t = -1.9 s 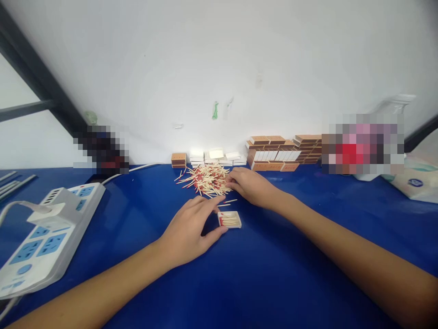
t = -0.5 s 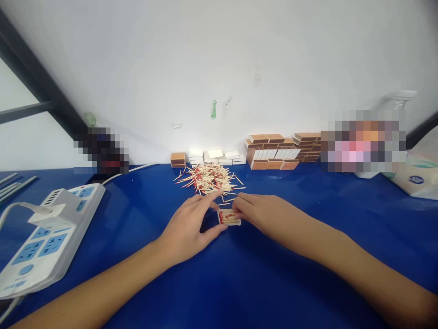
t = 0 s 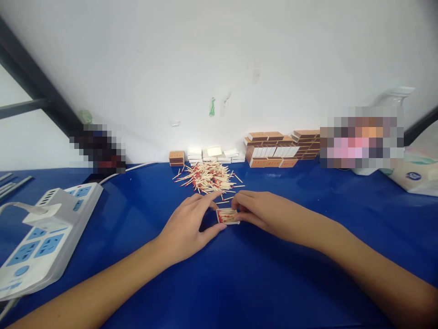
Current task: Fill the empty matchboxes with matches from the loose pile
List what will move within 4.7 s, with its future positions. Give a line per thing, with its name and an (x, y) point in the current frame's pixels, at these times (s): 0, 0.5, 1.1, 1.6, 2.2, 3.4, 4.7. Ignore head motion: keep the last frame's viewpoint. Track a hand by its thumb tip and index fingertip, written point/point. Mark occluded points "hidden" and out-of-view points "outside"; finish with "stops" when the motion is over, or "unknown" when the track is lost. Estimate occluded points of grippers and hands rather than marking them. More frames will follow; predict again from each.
left hand: (224, 225)/(225, 193) (226, 225)/(227, 216) (226, 225)/(227, 209) (226, 225)/(226, 205) (226, 225)/(226, 204) (226, 228)/(226, 219) (223, 221)/(221, 208)
right hand: (237, 215)/(239, 218) (239, 214)/(245, 220) (237, 216)/(244, 221) (236, 216)/(235, 221) (232, 218)/(237, 220) (239, 197)/(240, 197) (236, 193)/(238, 197)

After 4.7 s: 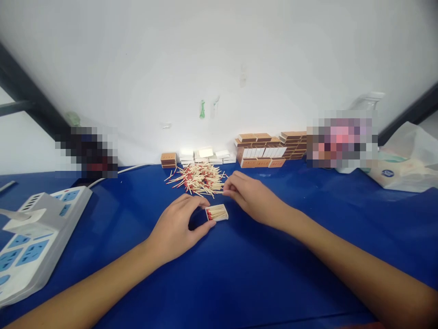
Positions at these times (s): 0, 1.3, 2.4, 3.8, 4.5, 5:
white matchbox tray with matches: (217, 213) (217, 215) (222, 222) (223, 221) (216, 213) (216, 213)
few red-tipped matches: (218, 192) (218, 190) (224, 178) (221, 183) (221, 184) (215, 210)
left hand: (212, 220)/(210, 208) (212, 223)/(213, 205) (217, 230)/(219, 208) (218, 230)/(219, 207) (212, 220)/(212, 201) (211, 221)/(210, 192)
right hand: (225, 193)/(227, 197) (224, 193)/(225, 194) (231, 179)/(235, 181) (223, 185)/(224, 185) (228, 184)/(228, 186) (219, 210)/(221, 212)

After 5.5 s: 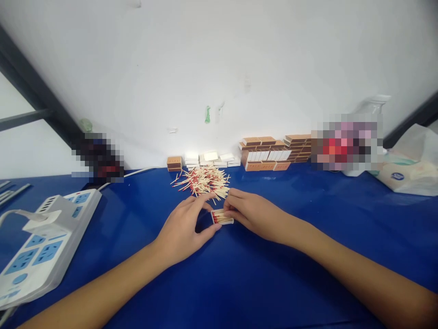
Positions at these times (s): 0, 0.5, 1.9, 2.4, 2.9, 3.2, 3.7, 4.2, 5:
right hand: (229, 211)/(229, 216) (228, 212)/(226, 217) (227, 211)/(225, 215) (230, 210)/(227, 214) (231, 203)/(230, 206) (237, 187)/(238, 191) (234, 192)/(236, 193) (233, 189)/(235, 192) (228, 211)/(228, 215)

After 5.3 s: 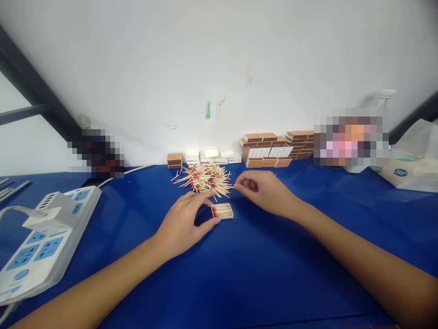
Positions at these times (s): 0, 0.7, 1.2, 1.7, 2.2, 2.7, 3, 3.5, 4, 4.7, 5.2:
white matchbox tray with matches: (222, 211) (219, 210) (219, 207) (221, 208) (221, 204) (219, 203) (216, 197) (216, 195) (220, 198) (219, 199) (219, 202)
brown matchbox sleeve: hidden hidden (296, 131) (295, 135) (289, 133) (273, 144) (258, 153) (253, 184) (240, 195) stops
brown matchbox sleeve: hidden hidden hidden hidden (291, 139) (273, 149) (255, 159) (250, 191) (253, 186) stops
left hand: (218, 219)/(219, 193) (216, 218)/(213, 191) (216, 216)/(214, 192) (217, 215)/(217, 191) (216, 213)/(215, 192) (214, 211)/(211, 190) (211, 205)/(207, 185) (211, 203)/(206, 183) (214, 208)/(209, 185) (214, 209)/(210, 183) (213, 213)/(221, 196)
right hand: (237, 186)/(239, 190) (229, 156)/(230, 160) (294, 127)/(303, 132) (291, 134)/(303, 144) (291, 131)/(298, 140) unknown

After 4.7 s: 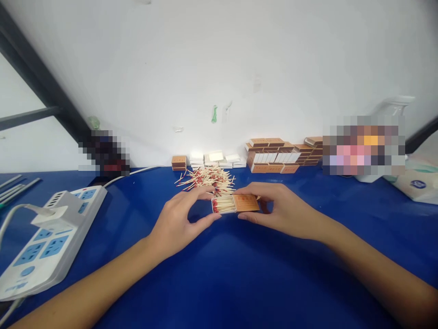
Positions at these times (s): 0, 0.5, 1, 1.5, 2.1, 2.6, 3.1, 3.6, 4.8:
white matchbox tray with matches: (224, 205) (223, 208) (226, 216) hidden hidden hidden hidden hidden hidden
brown matchbox sleeve: (246, 203) (245, 205) (239, 214) (233, 229) (184, 159) (180, 156) stops
brown matchbox sleeve: (259, 193) (259, 193) (259, 193) (259, 193) (259, 193) (259, 186) (260, 182) hidden (261, 177)
empty white matchbox tray: hidden hidden hidden hidden hidden (233, 157) (233, 157) (232, 156) (227, 217)
left hand: (218, 215)/(215, 188) (217, 218)/(226, 201) (229, 228)/(226, 204) (235, 252)/(228, 203) (183, 166)/(179, 160) (177, 160)/(174, 155) (199, 182)/(199, 179) (179, 171)/(178, 166) (183, 164)/(176, 154)
right hand: (241, 215)/(233, 197) (238, 219)/(230, 200) (230, 232)/(222, 209) (223, 262)/(214, 216) (235, 210)/(230, 184) (248, 189)/(247, 191) (251, 186)/(252, 179) (235, 158)/(236, 159) (230, 213)/(232, 216)

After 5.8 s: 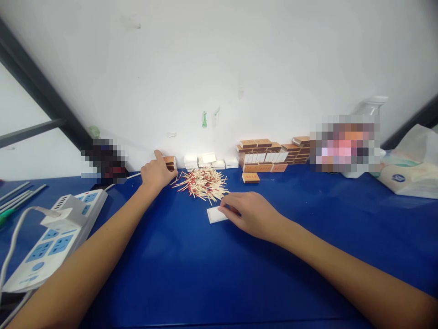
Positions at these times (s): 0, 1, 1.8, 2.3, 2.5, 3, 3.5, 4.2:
left hand: (176, 170)/(161, 156) (210, 227)/(210, 221) (211, 228)/(215, 210) (213, 231)/(212, 210) (211, 230)/(210, 216) (211, 231)/(211, 217) (211, 227)/(210, 214) (209, 223)/(207, 211)
right hand: (222, 209)/(225, 213) (217, 197)/(221, 195) (221, 195)/(224, 197) (219, 196)/(222, 199) (220, 196)/(223, 197) (220, 198)/(224, 199) (218, 198)/(222, 200) (221, 201)/(226, 202)

